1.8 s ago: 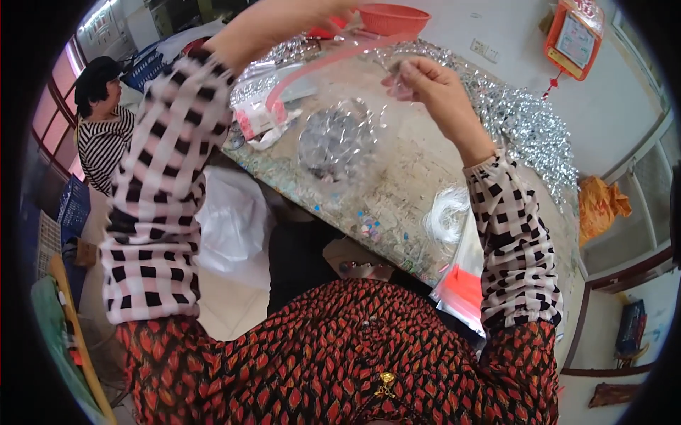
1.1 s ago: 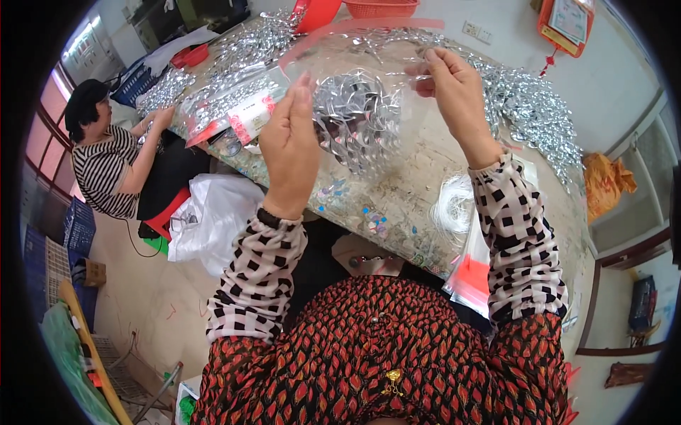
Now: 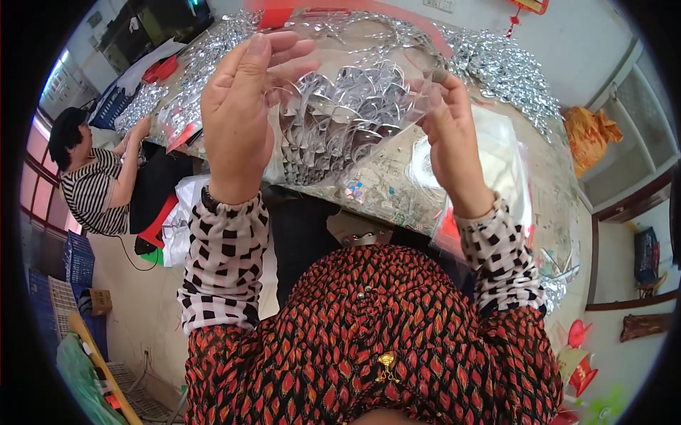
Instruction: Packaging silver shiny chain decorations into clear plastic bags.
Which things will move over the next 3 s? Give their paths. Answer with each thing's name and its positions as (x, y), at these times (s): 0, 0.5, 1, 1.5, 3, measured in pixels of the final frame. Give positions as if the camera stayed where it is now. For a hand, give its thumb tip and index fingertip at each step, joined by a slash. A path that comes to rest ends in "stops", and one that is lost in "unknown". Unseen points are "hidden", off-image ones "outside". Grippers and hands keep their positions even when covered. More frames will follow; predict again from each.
clear plastic bag of silver chain decorations: (343, 115) (346, 128) (357, 154) (353, 183) (315, 320)
red adhesive backing strip: (367, 5) (336, 17) (357, 55) (349, 94) (317, 208)
left hand: (256, 38)/(290, 36) (238, 57)/(264, 51) (256, 104)/(283, 95) (273, 126)/(292, 115) unknown
right hand: (431, 90)/(424, 70) (430, 59)/(429, 62) (449, 121)/(450, 116) (449, 157)/(457, 131) (565, 381)/(645, 197)

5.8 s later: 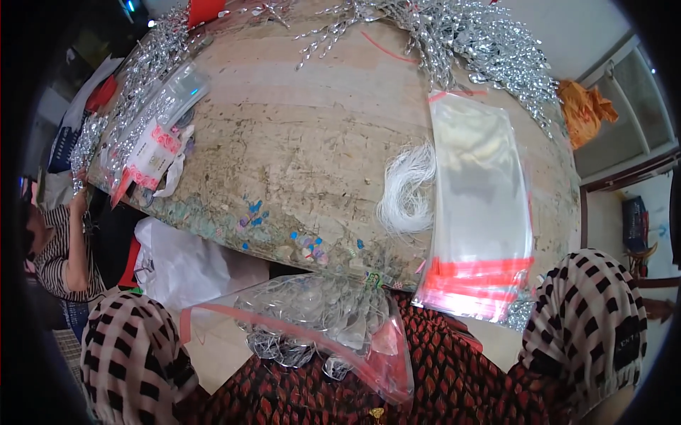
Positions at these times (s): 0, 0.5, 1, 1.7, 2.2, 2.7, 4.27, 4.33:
clear plastic bag of silver chain decorations: (317, 319) (317, 319) (317, 319) (346, 250) (372, 220) (368, 228) (346, 218) (332, 215)
red adhesive backing strip: (293, 328) (293, 328) (293, 328) (339, 167) (385, 141) (386, 151) (453, 150) (454, 148)
right hand: (562, 407)/(633, 328) (565, 410)/(636, 334) (556, 408)/(626, 338) (436, 262)/(430, 256) (442, 197)/(434, 196) (440, 205)/(440, 206) (509, 145)/(502, 143) (510, 148)/(505, 149)

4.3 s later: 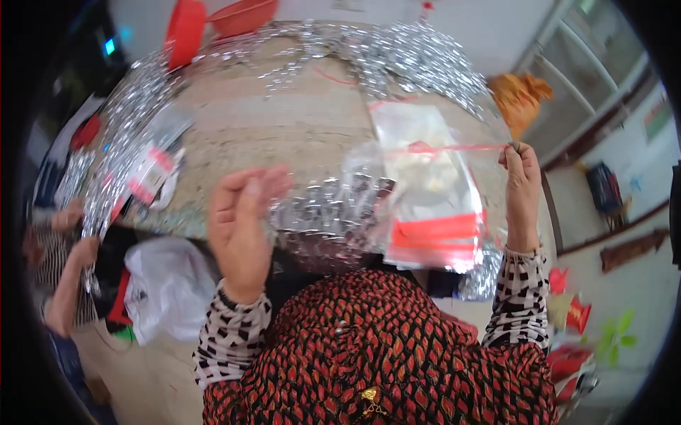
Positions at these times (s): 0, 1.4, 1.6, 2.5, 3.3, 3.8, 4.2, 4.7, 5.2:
clear plastic bag of silver chain decorations: (330, 216) (329, 213) (335, 216) (350, 223) (348, 225) (340, 214) (335, 210) (359, 210) (356, 210)
red adhesive backing strip: (452, 148) (528, 230) stops
left hand: (251, 184)/(262, 171) (236, 184)/(248, 169) (235, 181)/(247, 167) (289, 186)/(294, 184) (287, 189)/(296, 183) (258, 188)/(261, 195) (251, 179)/(257, 185) (316, 175)/(318, 166) (308, 188)/(311, 186)
right hand: (509, 147)/(504, 148) (389, 175)/(391, 160) (402, 172)/(400, 175) (421, 191)/(406, 190) (424, 203)/(422, 201) (432, 203)/(417, 206) (426, 204)/(411, 200) (420, 206)/(414, 173) (410, 215)/(403, 195)

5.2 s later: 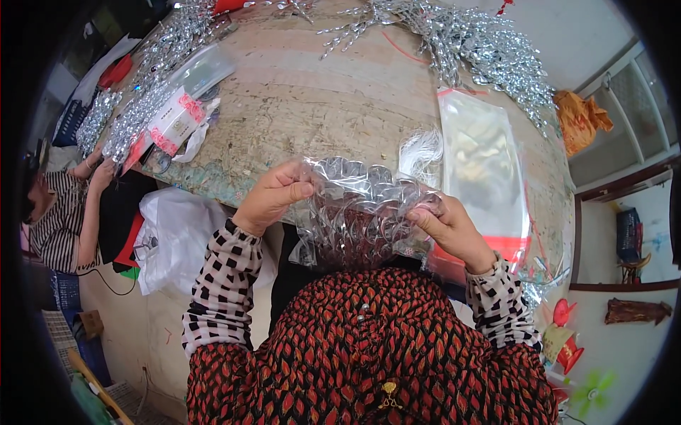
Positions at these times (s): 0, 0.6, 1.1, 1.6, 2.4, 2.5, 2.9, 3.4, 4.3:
clear plastic bag of silver chain decorations: (356, 210) (340, 204) (350, 194) (334, 197) (196, 176) (192, 170) (295, 127) (393, 117) (435, 127)
left hand: (309, 188)/(311, 186) (298, 181)/(323, 161) (291, 176)/(313, 150) (314, 179)/(317, 174) (141, 201)/(144, 174) (122, 189)/(133, 159) (205, 123)/(226, 96) (250, 148)/(250, 118) (125, 214)/(129, 190)
right hand: (411, 216)/(404, 195) (324, 226)/(334, 165) (401, 217)/(417, 179) (351, 192)/(362, 152) (277, 156)/(310, 66) (269, 195)/(273, 125) (333, 194)/(332, 136) (421, 179)/(424, 139) (457, 143)/(449, 139)

